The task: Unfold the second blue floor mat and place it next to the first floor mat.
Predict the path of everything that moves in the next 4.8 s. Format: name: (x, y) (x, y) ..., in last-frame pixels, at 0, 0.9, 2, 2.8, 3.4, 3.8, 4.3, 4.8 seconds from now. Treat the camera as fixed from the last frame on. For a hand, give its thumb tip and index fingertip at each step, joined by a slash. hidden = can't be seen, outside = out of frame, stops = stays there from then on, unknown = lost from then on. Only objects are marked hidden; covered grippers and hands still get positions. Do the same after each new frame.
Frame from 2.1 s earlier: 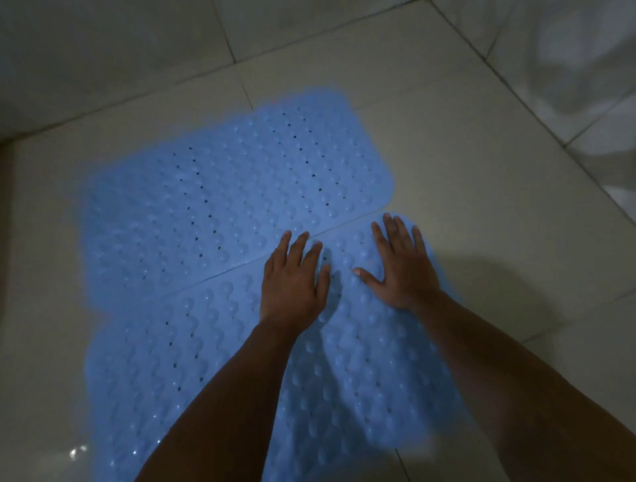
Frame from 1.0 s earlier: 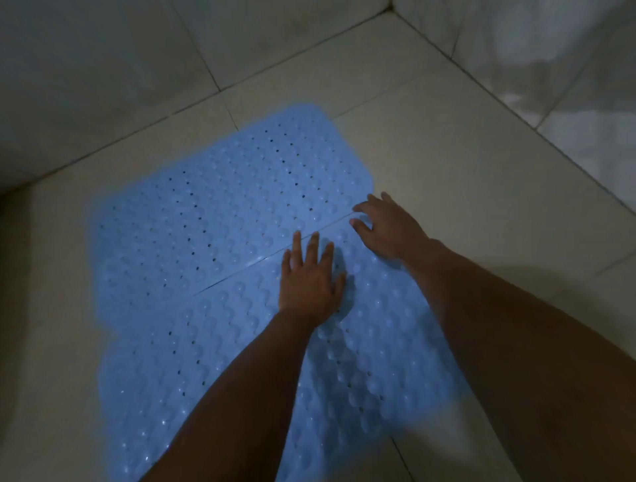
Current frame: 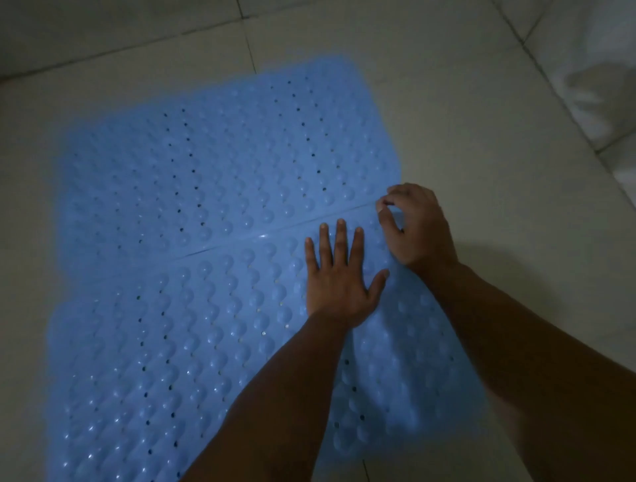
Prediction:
left hand: (385, 271)/(356, 231) (247, 268)/(243, 249) (280, 293)/(266, 266) (304, 294)/(280, 257) (207, 321)/(204, 296) (148, 330)/(147, 308) (143, 314)/(141, 296) (133, 331)/(133, 310)
right hand: (384, 206)/(384, 203) (273, 290)/(293, 243) (294, 254)/(299, 226) (313, 254)/(317, 242) (241, 290)/(251, 267) (179, 326)/(199, 284) (182, 325)/(199, 284) (170, 327)/(193, 284)

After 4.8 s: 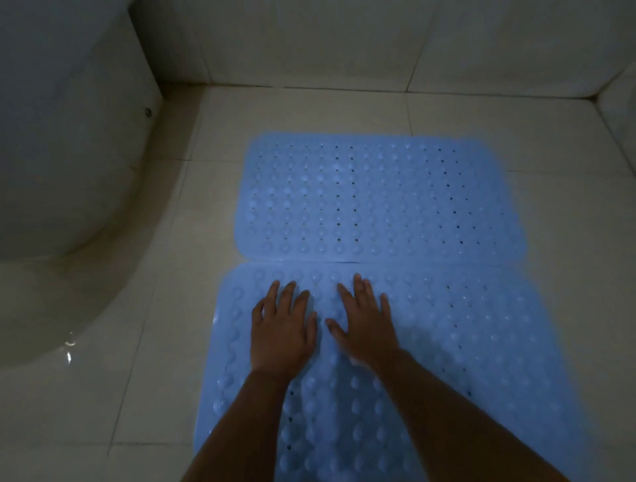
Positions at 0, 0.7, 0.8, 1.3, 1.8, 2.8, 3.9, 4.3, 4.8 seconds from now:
left hand: (310, 314)/(302, 296) (356, 330)/(341, 294) (356, 329)/(341, 294) (318, 312)/(317, 298) (239, 326)/(237, 307) (300, 327)/(288, 298) (277, 320)/(251, 291) (279, 327)/(252, 295) (273, 328)/(255, 299)
right hand: (329, 320)/(343, 290) (365, 267)/(362, 260) (367, 268)/(365, 260) (342, 279)/(338, 253) (259, 336)/(277, 296) (295, 272)/(295, 266) (320, 284)/(317, 279) (313, 290)/(311, 287) (314, 299)/(310, 297)

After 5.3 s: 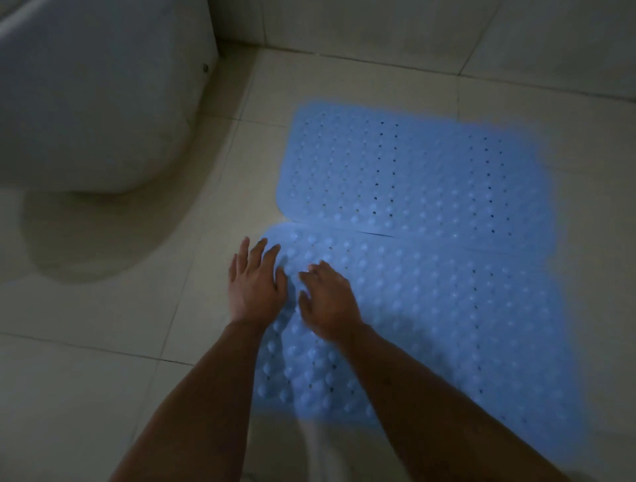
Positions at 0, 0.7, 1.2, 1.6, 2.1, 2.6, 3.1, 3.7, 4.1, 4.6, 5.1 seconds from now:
left hand: (277, 269)/(274, 250) (263, 286)/(261, 268) (337, 303)/(334, 282) (392, 318)/(380, 283) (394, 319)/(381, 281) (373, 300)/(367, 286) (375, 296)/(370, 280) (469, 325)/(461, 301) (491, 337)/(477, 300) (498, 340)/(477, 300) (478, 311)/(473, 283)
right hand: (302, 292)/(301, 277) (275, 305)/(293, 271) (372, 276)/(375, 259) (412, 284)/(411, 275) (413, 286)/(412, 280) (389, 315)/(404, 288) (389, 313)/(403, 288) (504, 300)/(491, 287) (536, 311)/(528, 299) (559, 325)/(550, 311) (472, 337)/(481, 308)

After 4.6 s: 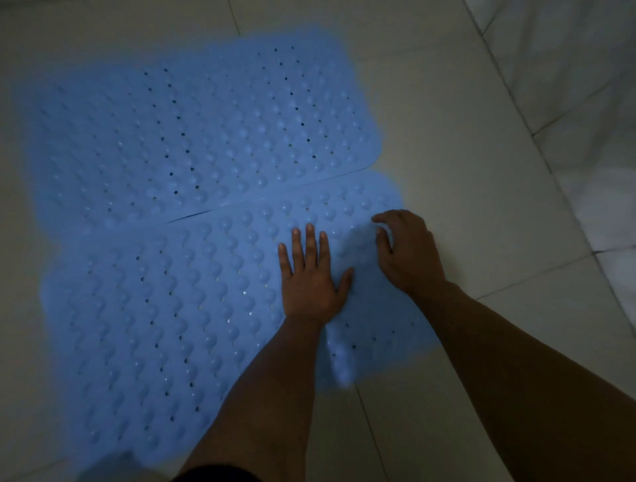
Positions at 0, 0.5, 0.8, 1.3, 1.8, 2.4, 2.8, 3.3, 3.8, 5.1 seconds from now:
left hand: (347, 268)/(319, 236) (308, 253)/(297, 225) (311, 251)/(303, 228) (293, 253)/(284, 231) (420, 251)/(404, 220) (428, 257)/(406, 219) (398, 232)/(393, 201) (347, 265)/(341, 244) (350, 274)/(343, 248) (355, 288)/(348, 267)
right hand: (381, 232)/(376, 219) (324, 277)/(327, 242) (325, 277)/(329, 238) (326, 258)/(329, 228) (434, 201)/(424, 194) (435, 202)/(428, 200) (426, 233)/(420, 229) (374, 287)/(393, 251) (373, 287)/(393, 250) (403, 257)/(400, 254)

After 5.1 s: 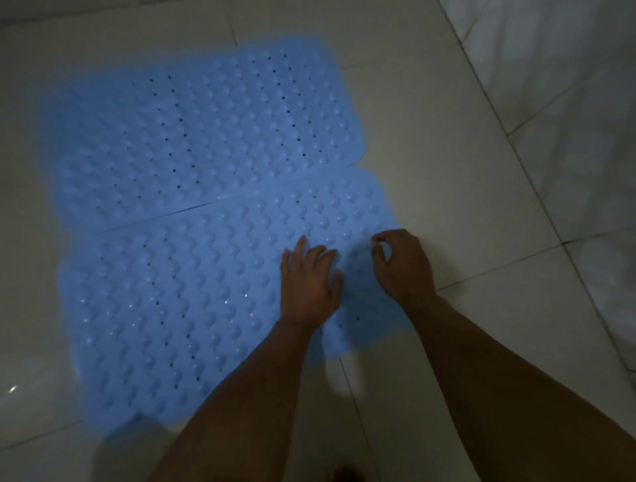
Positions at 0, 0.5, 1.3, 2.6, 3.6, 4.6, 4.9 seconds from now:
left hand: (335, 272)/(330, 254) (274, 283)/(268, 265) (270, 294)/(263, 272) (222, 299)/(215, 275) (187, 313)/(178, 298) (252, 328)/(227, 293) (237, 320)/(221, 296)
right hand: (377, 243)/(376, 241) (288, 286)/(305, 253) (295, 274)/(308, 253) (260, 283)/(266, 265) (213, 322)/(230, 283) (243, 273)/(239, 255) (234, 282)/(234, 260)

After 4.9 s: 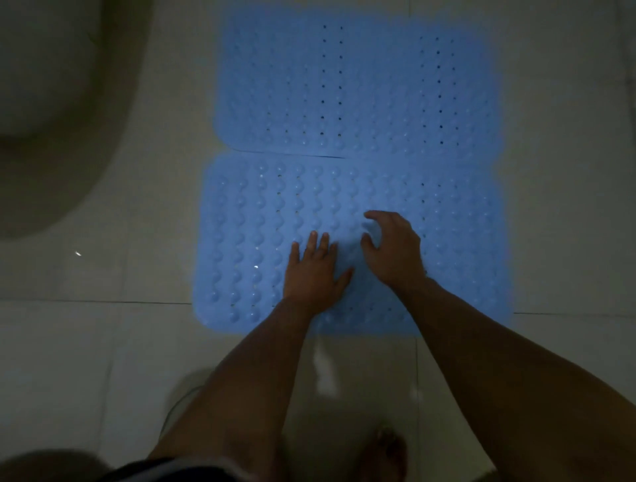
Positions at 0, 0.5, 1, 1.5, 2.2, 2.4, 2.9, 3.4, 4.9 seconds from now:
left hand: (348, 269)/(332, 244) (252, 246)/(244, 228) (247, 237)/(239, 223) (238, 244)/(231, 224) (301, 278)/(286, 243) (299, 279)/(283, 241) (221, 259)/(215, 244) (180, 257)/(174, 241) (253, 268)/(228, 236)
right hand: (366, 235)/(368, 216) (258, 279)/(280, 238) (254, 279)/(279, 236) (267, 244)/(282, 226) (297, 226)/(302, 216) (292, 231)/(297, 222) (248, 253)/(257, 240) (204, 285)/(218, 244) (256, 211)/(252, 207)

